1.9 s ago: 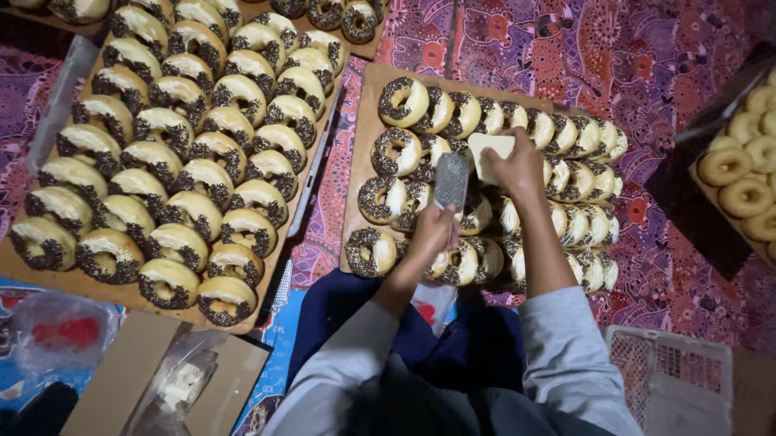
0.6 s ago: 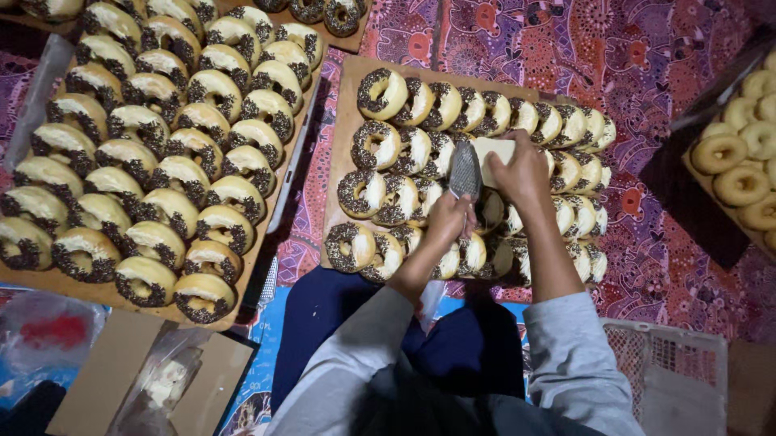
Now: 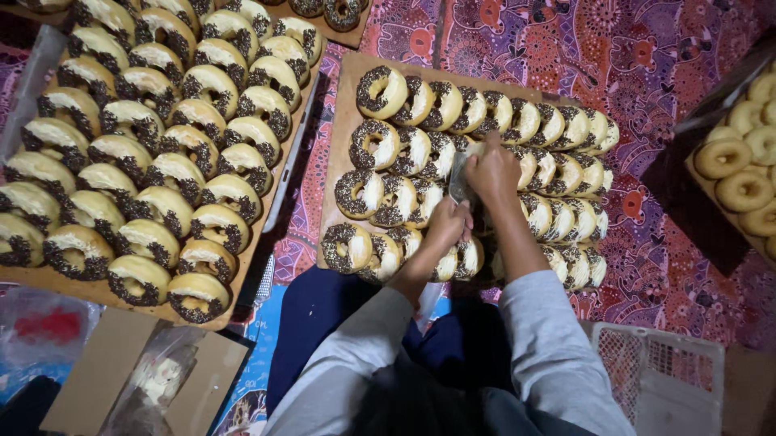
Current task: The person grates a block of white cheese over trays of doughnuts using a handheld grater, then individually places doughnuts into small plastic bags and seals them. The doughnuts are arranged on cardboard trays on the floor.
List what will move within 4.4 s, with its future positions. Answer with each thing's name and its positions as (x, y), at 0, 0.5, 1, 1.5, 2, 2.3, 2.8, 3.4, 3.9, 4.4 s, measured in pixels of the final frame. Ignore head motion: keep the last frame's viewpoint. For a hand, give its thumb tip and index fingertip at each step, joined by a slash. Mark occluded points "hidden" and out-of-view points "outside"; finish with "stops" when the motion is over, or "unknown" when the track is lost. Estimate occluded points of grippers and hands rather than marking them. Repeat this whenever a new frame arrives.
metal hand grater: (458, 177) (473, 184) (482, 177) (484, 202) (507, 175) (503, 179) (506, 200) (517, 178) (527, 190) (537, 186)
white cheese block: (475, 155) (512, 162) (501, 164) (520, 163) (528, 170) (521, 167) (550, 174) (536, 166) (577, 171) (556, 173)
left hand: (465, 204)/(464, 211) (473, 210)/(476, 214) (487, 199)/(487, 208) (484, 227)/(482, 242) (511, 199)/(512, 207) (510, 203)/(507, 212) (503, 225)/(502, 234) (523, 200)/(519, 209) (527, 215)/(523, 234) (543, 210)/(540, 218)
right hand: (477, 158)/(489, 144) (512, 159)/(528, 145) (502, 164)/(516, 152) (520, 157)/(537, 146) (531, 170)/(545, 159) (523, 165)/(538, 153) (554, 164)/(572, 153) (539, 163)/(554, 156) (583, 163)/(594, 153) (562, 172)/(575, 161)

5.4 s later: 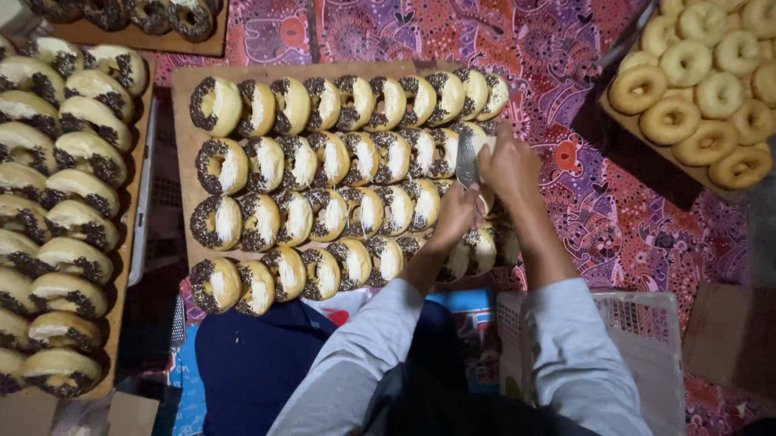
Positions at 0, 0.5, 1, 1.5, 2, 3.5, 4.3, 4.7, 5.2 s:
metal hand grater: (467, 160) (468, 197) (494, 161) (487, 164) (454, 218) (244, 123) (246, 151) (238, 175) (268, 129)
white cheese block: (484, 148) (496, 147) (517, 163) (500, 153) (527, 141) (250, 115) (275, 94) (278, 91) (288, 111)
left hand: (476, 186)/(476, 197) (469, 225)/(468, 237) (499, 183)/(500, 198) (495, 188)/(491, 199) (450, 244)/(451, 251) (251, 144)/(267, 148) (263, 172)/(270, 183) (245, 202)/(260, 206) (283, 156)/(289, 165)
right hand: (487, 146)/(501, 129) (498, 138)/(511, 125) (520, 154)/(532, 145) (504, 142)/(520, 131) (533, 130)/(530, 129) (230, 108)/(268, 108) (260, 96)/(293, 94) (264, 77)/(300, 92) (274, 112)/(306, 116)

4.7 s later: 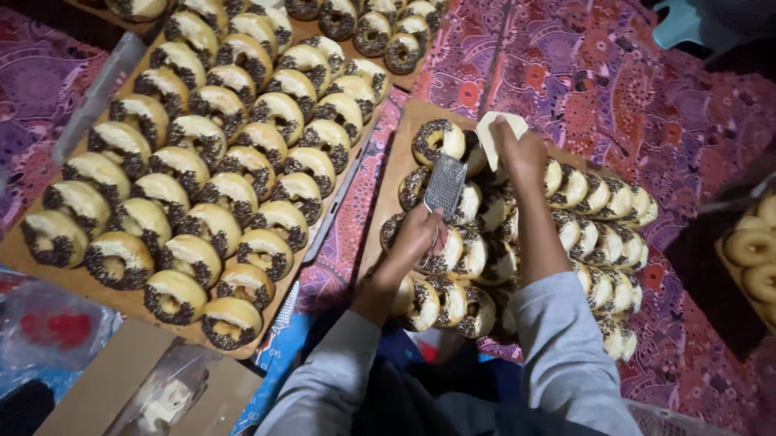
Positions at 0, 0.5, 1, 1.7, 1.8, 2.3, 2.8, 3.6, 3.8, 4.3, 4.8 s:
metal hand grater: (444, 187) (466, 158) (459, 192) (488, 162) (488, 163) (484, 206) (513, 167) (518, 203) (528, 181) (527, 170) (541, 191)
white cheese block: (497, 134) (490, 151) (490, 144) (511, 155) (510, 154) (532, 147) (536, 168) (555, 149) (558, 160) (542, 158) (574, 154)
left hand: (440, 210)/(447, 217) (468, 184)/(468, 193) (456, 214)/(461, 220) (492, 185)/(493, 198) (492, 189)/(492, 196) (479, 229)/(484, 237) (515, 189)/(516, 200) (514, 227)/(518, 238) (529, 201)/(533, 209) (537, 191)/(537, 199) (541, 213)/(542, 231)
right hand: (500, 122)/(509, 141) (483, 149)/(499, 160) (488, 136)/(500, 143) (506, 150)/(525, 160) (505, 149)/(523, 158) (532, 140)/(534, 147) (534, 159)/(551, 169) (558, 143)/(553, 154) (558, 152)/(568, 164) (540, 153)/(554, 161) (579, 150)/(573, 157)

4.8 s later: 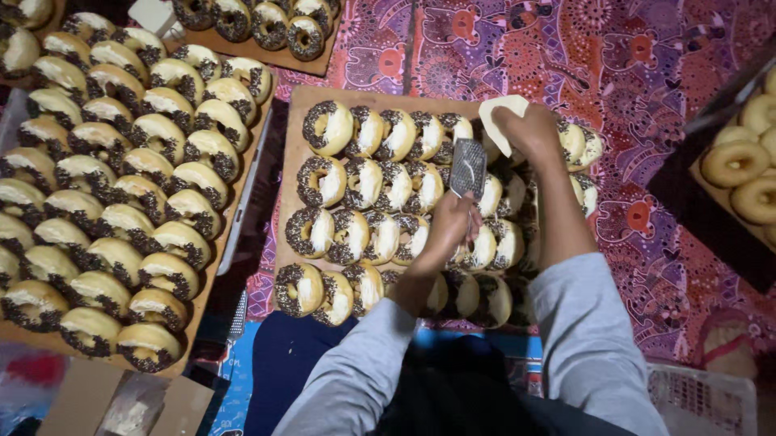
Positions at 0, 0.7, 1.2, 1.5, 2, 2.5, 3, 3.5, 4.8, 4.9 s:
metal hand grater: (468, 168) (488, 163) (511, 173) (515, 158) (520, 188) (541, 158) (535, 168) (566, 177) (588, 170) (584, 157)
white cheese block: (500, 120) (504, 135) (541, 140) (536, 145) (546, 142) (572, 151) (555, 144) (606, 151) (624, 147) (620, 153)
left hand: (471, 193)/(476, 212) (494, 187)/(497, 196) (511, 198)/(518, 205) (524, 181)/(527, 189) (514, 214)/(517, 221) (541, 182)/(544, 193) (536, 195)/(536, 202) (558, 203)/(561, 214) (578, 192)/(578, 207) (579, 180)/(579, 191)
right hand: (501, 116)/(503, 123) (495, 135)/(512, 139) (532, 135)/(550, 143) (525, 147)/(548, 156) (536, 133)/(549, 138) (557, 147)/(578, 157) (541, 144)/(562, 152) (587, 145)/(604, 159) (604, 142)/(603, 148) (598, 148)/(599, 155)

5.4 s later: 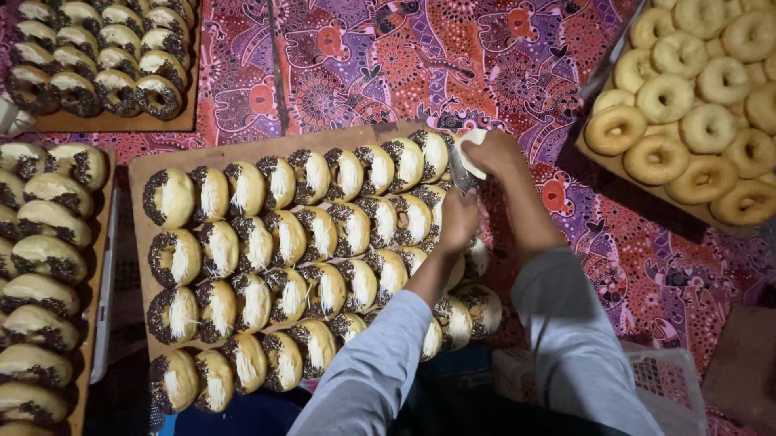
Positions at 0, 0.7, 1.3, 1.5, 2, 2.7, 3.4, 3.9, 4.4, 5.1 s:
metal hand grater: (461, 168) (437, 283) (235, 400) outside outside outside outside stops
white cheese block: (470, 150) (494, 132) (263, 387) outside outside outside outside stops
small clear plastic bag with red logo: hidden hidden (327, 384) (327, 384) (327, 384) (327, 384) (327, 384) (325, 361) outside outside
left hand: (473, 188)/(478, 196) (426, 329)/(433, 338) outside outside outside outside (275, 418)/(271, 402) (292, 359)/(294, 349) outside outside
right hand: (465, 146)/(482, 149) (493, 119)/(503, 136) (264, 418)/(269, 376) outside outside outside outside (321, 389)/(340, 355) (260, 430)/(260, 415) outside

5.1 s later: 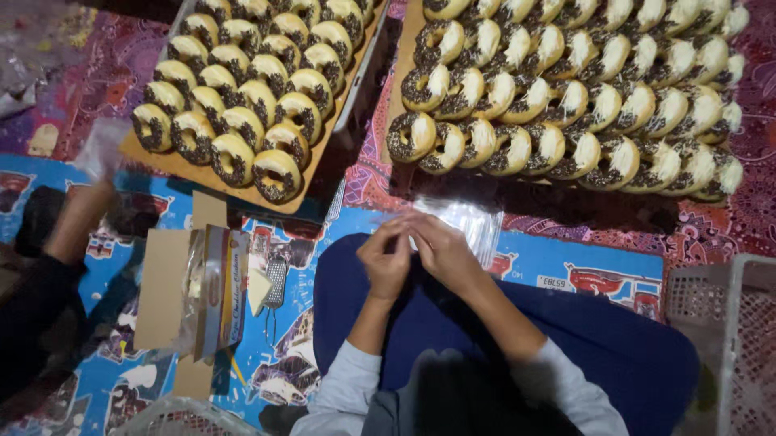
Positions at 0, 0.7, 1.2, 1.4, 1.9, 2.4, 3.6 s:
doughnut with chocolate sprinkles and cheese: (411, 137) (411, 137) (419, 176) (397, 218) (404, 187) (376, 258) (360, 302)
small clear plastic bag with red logo: (415, 234) (366, 186) (341, 186) (354, 184) (394, 183) (366, 258) (355, 294)
left hand: (405, 229)/(404, 222) (345, 182)/(338, 175) (305, 182)/(323, 173) (321, 184)/(334, 168) (415, 212)/(378, 188) (397, 300)/(387, 281) (354, 321)/(330, 303)
right hand: (415, 232)/(407, 210) (403, 190)/(406, 174) (406, 202)/(432, 153) (394, 248)/(412, 197) (392, 210)/(418, 165) (391, 279)/(385, 234) (383, 316)/(370, 285)

